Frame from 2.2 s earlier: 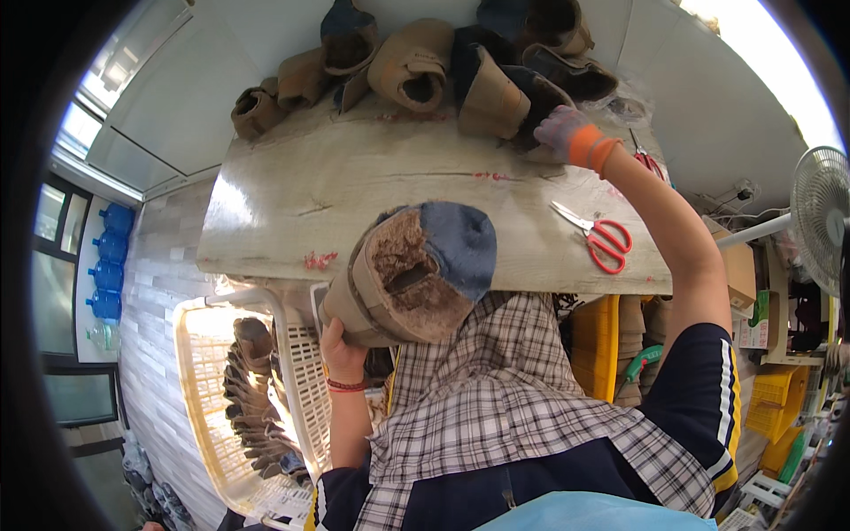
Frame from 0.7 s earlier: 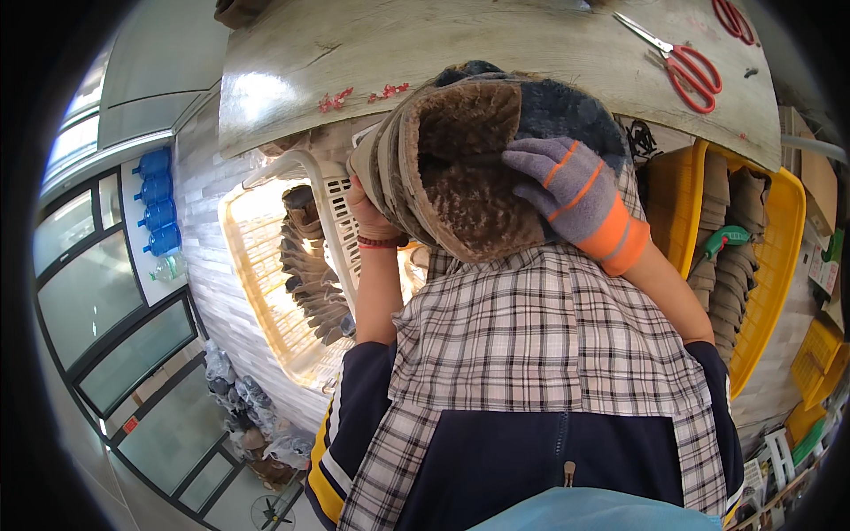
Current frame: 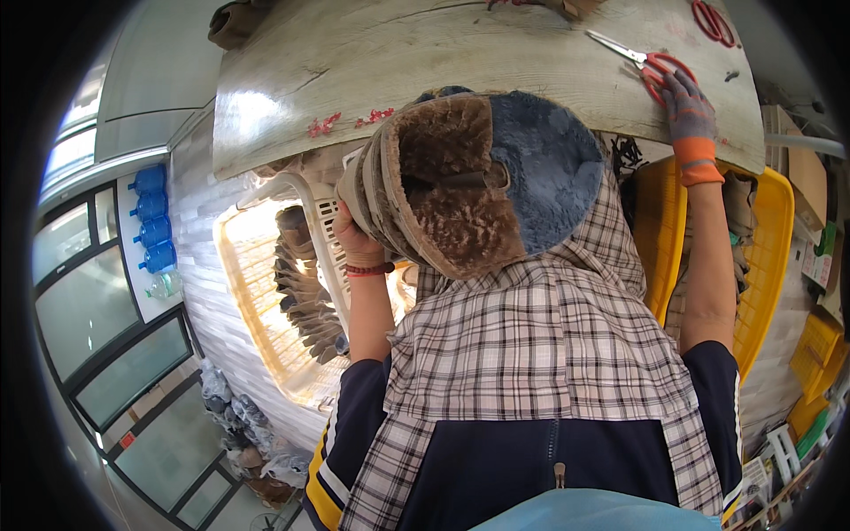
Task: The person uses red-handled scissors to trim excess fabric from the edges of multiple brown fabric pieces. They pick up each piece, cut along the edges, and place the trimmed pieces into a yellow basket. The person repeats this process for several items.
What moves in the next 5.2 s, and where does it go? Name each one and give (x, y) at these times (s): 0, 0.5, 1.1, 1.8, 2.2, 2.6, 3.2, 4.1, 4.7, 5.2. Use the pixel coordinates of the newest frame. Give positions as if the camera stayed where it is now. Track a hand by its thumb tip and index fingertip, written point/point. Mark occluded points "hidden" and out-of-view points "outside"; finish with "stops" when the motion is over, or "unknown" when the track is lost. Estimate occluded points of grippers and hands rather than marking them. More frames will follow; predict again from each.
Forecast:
stack of nested brown fur-lined boot uppers: (465, 179) (465, 176) (462, 173) (459, 172) (421, 132) (390, 74) (383, 86) stops
large red-handled scissors: (647, 64) (668, 98) (518, 187) (521, 188) (586, 152) outside (564, 166) (544, 230) (527, 230) (601, 224)
brown boot upper with brown and blue fur lining: (568, 8) (568, 8) (568, 8) (568, 8) (568, 8) outside (546, 126) (495, 226) (497, 226) (505, 223)
left hand: (331, 203)/(357, 177) (345, 201)/(361, 173) (353, 198)/(368, 169) (342, 203)/(361, 170) (301, 190)/(311, 155) (296, 131)/(299, 114) (487, 184)/(498, 168) (413, 235)/(439, 229) stops
right hand: (668, 90)/(671, 74) (659, 110)/(672, 94) (545, 201)/(553, 177) (552, 211)/(555, 181) (594, 177)/(608, 148) outside (550, 183)/(569, 152) (565, 242)/(567, 215) (550, 238)/(553, 217) (579, 256)/(605, 215)

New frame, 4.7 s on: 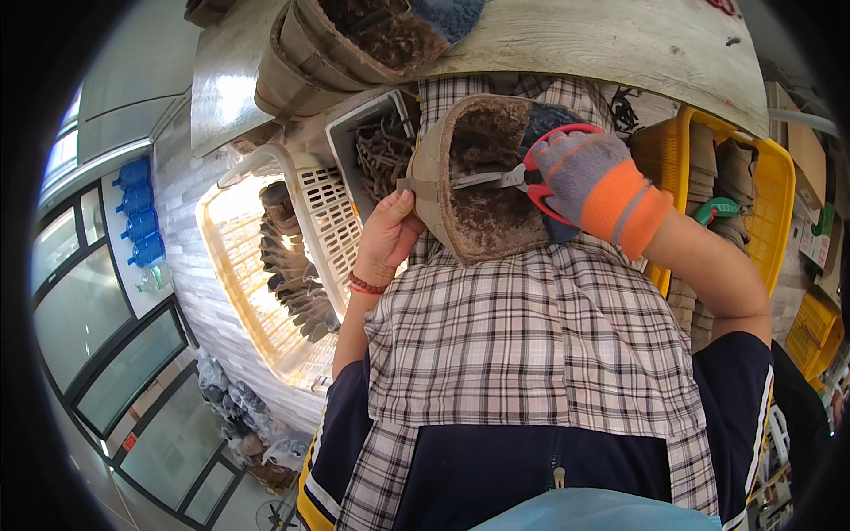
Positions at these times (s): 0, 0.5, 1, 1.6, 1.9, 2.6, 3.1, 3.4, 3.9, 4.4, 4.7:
stack of nested brown fur-lined boot uppers: (359, 46) (359, 46) (359, 46) (359, 46) (359, 46) (340, 35) outside outside outside outside outside
large red-handled scissors: (523, 177) (607, 164) (570, 185) (554, 169) (576, 168) outside outside outside outside outside (664, 24)
brown boot upper with brown and blue fur lining: (489, 178) (498, 174) (513, 161) (514, 161) (512, 160) outside outside outside outside outside outside
left hand: (400, 189)/(428, 182) (396, 189)/(425, 177) (406, 170)/(438, 156) (413, 172)/(438, 153) (413, 173)/(436, 153) (260, 124)/(266, 114) (325, 21)/outside (329, 17)/outside outside outside outside
right hand: (549, 188)/(551, 165) (583, 204)/(609, 161) (585, 207)/(599, 176) (589, 183)/(589, 170) (601, 184)/(608, 163) (446, 4)/outside outside outside outside outside (650, 18)/(630, 10)

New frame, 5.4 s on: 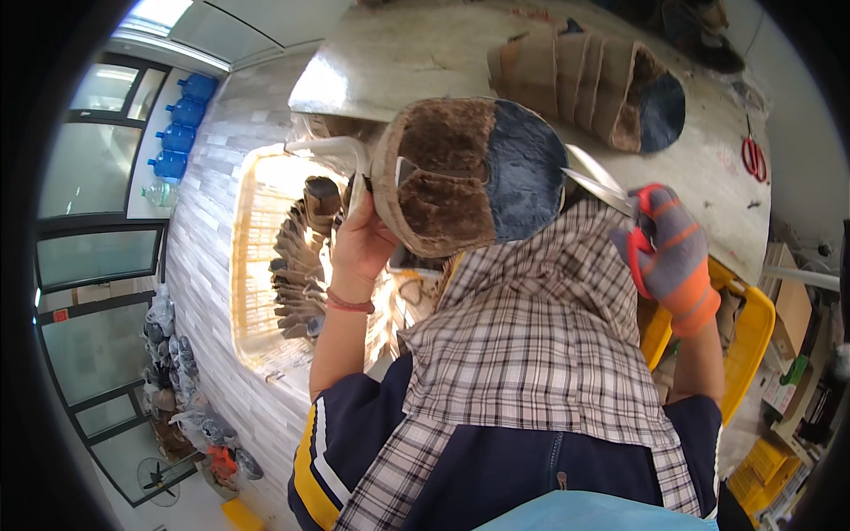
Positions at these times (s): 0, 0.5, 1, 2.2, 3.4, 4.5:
large red-handled scissors: (630, 212) (554, 226) (559, 239) (670, 309) (668, 306) (663, 304)
tan boot upper with strap and fur lining: (465, 175) (503, 215) (505, 234) (589, 290) (572, 273) (574, 273)
left hand: (364, 193)/(385, 177) (419, 223)/(439, 206) (421, 228)/(438, 216) (614, 293)/(634, 271) (592, 264)/(599, 260) (589, 263)/(598, 261)
right hand: (632, 228)/(640, 198) (575, 247)/(581, 216) (569, 259)/(583, 236) (649, 308)/(647, 297) (659, 334)/(689, 315) (663, 324)/(686, 317)

